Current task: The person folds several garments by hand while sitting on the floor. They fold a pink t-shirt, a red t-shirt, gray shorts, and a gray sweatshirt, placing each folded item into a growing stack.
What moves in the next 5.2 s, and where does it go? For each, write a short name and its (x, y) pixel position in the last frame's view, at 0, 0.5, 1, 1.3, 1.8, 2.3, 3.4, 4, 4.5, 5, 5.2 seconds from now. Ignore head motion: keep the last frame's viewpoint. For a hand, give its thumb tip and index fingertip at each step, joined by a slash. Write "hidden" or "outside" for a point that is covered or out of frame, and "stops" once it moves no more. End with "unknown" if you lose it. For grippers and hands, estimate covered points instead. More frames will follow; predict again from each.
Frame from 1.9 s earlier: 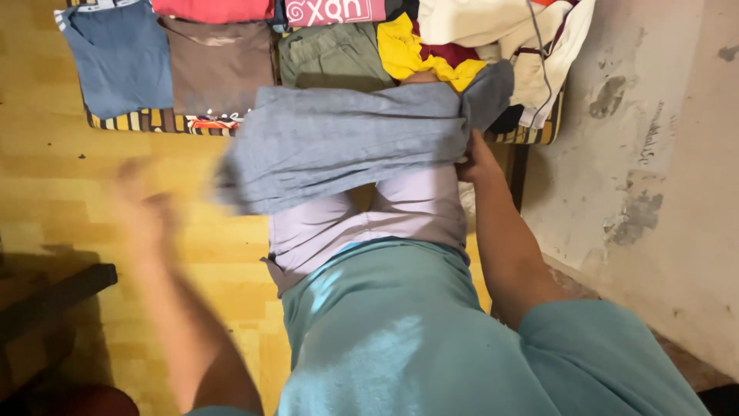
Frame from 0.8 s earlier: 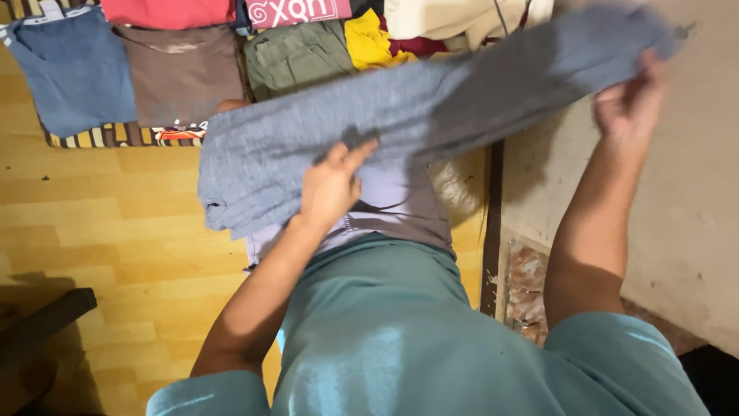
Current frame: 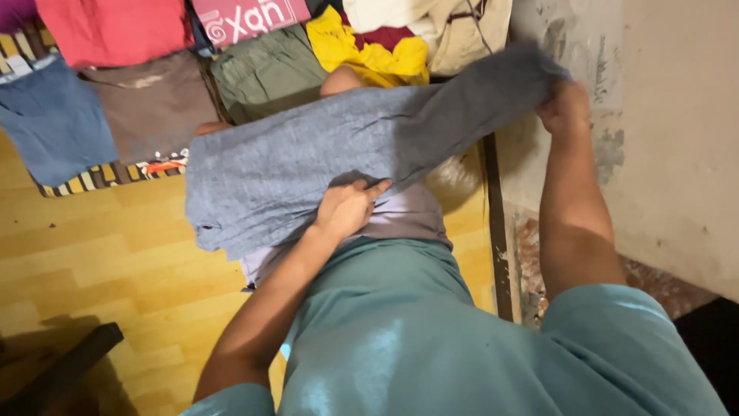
blue-gray drawstring pants: (358, 141) (355, 141) (308, 152) (306, 154) (312, 163) (295, 158) (311, 156) (269, 168) (291, 166) (285, 169) (284, 164)
left hand: (368, 201)/(388, 182) (365, 211)/(382, 176) (365, 210)/(384, 175) (380, 204)/(382, 182) (381, 205)/(375, 202) (345, 187)/(347, 178) (215, 169)/(246, 144) (167, 201)/(168, 190) (208, 214)/(211, 223) (204, 159)/(196, 180) (184, 156)/(178, 164)
right hand: (557, 84)/(556, 69) (565, 78)/(555, 73) (397, 138)/(382, 148) (394, 148)/(383, 154) (462, 133)/(454, 136) (436, 129)/(438, 125) (442, 67)/(453, 32) (367, 126)/(383, 111) (398, 132)/(411, 112) (336, 107)/(335, 97) (341, 95)/(352, 90)

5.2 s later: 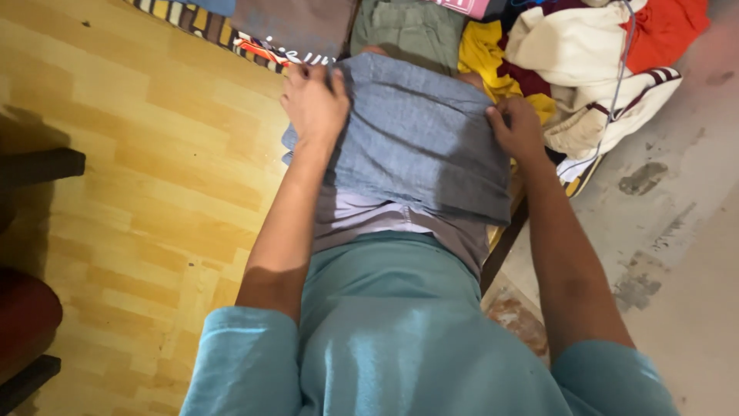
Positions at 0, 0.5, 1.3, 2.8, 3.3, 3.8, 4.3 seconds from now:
blue-gray drawstring pants: (410, 136) (406, 127) (382, 121) (364, 61) (354, 133) (368, 135) (378, 108)
left hand: (341, 73)/(322, 74) (325, 105)/(303, 87) (387, 100)/(404, 85) (345, 83)/(355, 81) (306, 116)/(311, 113) (326, 129)/(299, 123) (328, 95)/(325, 80)
right hand: (493, 110)/(504, 112) (501, 142)/(505, 145) (434, 132)/(450, 88) (403, 137)/(401, 71) (391, 181)/(380, 161) (407, 113)/(418, 105) (416, 94)/(427, 78)

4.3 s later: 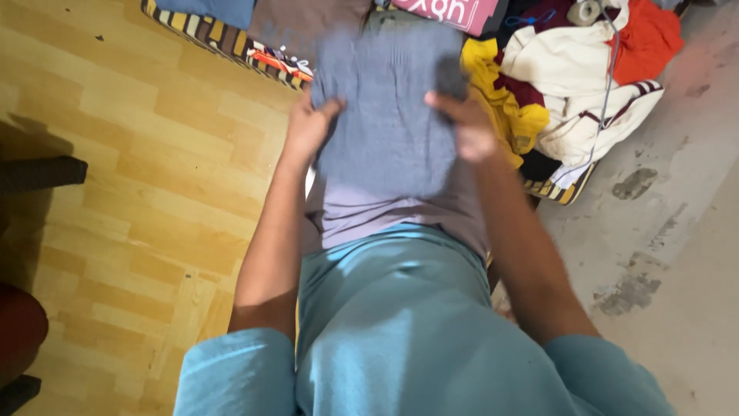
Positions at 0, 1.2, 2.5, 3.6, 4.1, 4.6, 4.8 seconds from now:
blue-gray drawstring pants: (387, 110) (381, 137) (390, 132) (449, 156) (455, 148) (434, 142) (433, 143)
left hand: (341, 96)/(338, 84) (282, 104)/(313, 101) (319, 124)/(320, 118) (375, 134)/(373, 124) (387, 128)/(389, 125) (372, 116)/(377, 116) (372, 118)/(373, 115)
right hand: (424, 97)/(433, 84) (410, 158)/(415, 135) (475, 116)/(501, 96) (524, 181)/(517, 182) (454, 178)/(453, 138) (431, 159)/(470, 125) (474, 144)/(491, 106)

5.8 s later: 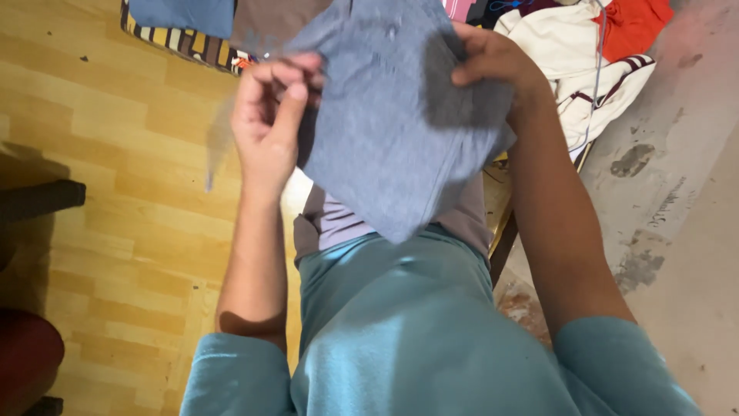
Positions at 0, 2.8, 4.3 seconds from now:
blue-gray drawstring pants: (398, 110) outside outside
left hand: (305, 96)/(298, 79) outside (400, 20)/(399, 12)

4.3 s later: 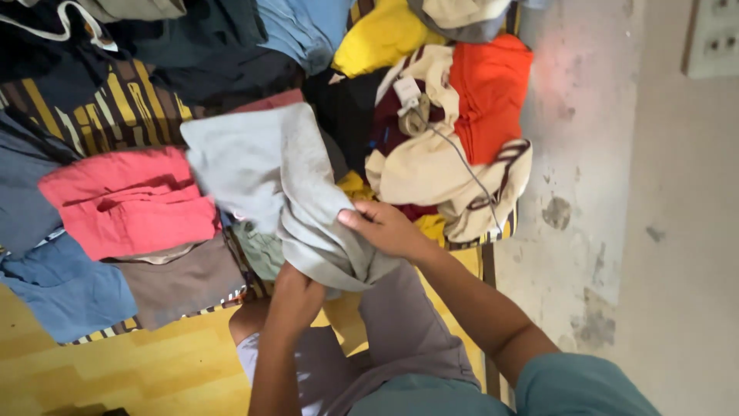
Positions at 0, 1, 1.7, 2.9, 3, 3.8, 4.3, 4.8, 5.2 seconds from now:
light gray sweat garment with blue print: (294, 191) outside outside outside outside (340, 405) outside outside outside
left hand: (322, 263)/(317, 240) outside outside outside outside outside outside/(294, 414) outside outside
right hand: (340, 219)/(337, 212) outside outside outside outside (444, 370)/(417, 358) outside outside (403, 309)/(405, 295)

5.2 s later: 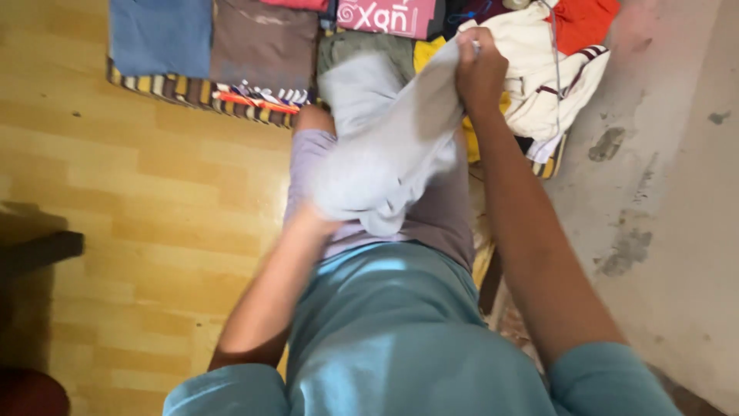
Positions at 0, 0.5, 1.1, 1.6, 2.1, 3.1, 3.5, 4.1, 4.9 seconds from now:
light gray sweat garment with blue print: (381, 144) (355, 92) (394, 122) (379, 121) (416, 183) (423, 88) (537, 188) (367, 151) (373, 154)
left hand: (298, 137)/(320, 107) (392, 120)/(401, 121) (377, 131)/(364, 133) (231, 89)/(268, 79) (479, 226)/(495, 227) (375, 133)/(351, 104) (365, 120)/(360, 111) (296, 140)/(331, 112) (372, 173)/(378, 158)
right hand: (467, 33)/(468, 34) (435, 108)/(422, 93) (449, 122)/(433, 92) (532, 72)/(500, 65) (397, 173)/(395, 157) (479, 111)/(468, 74) (584, 168)/(579, 138) (463, 111)/(458, 96) (396, 160)/(383, 143)

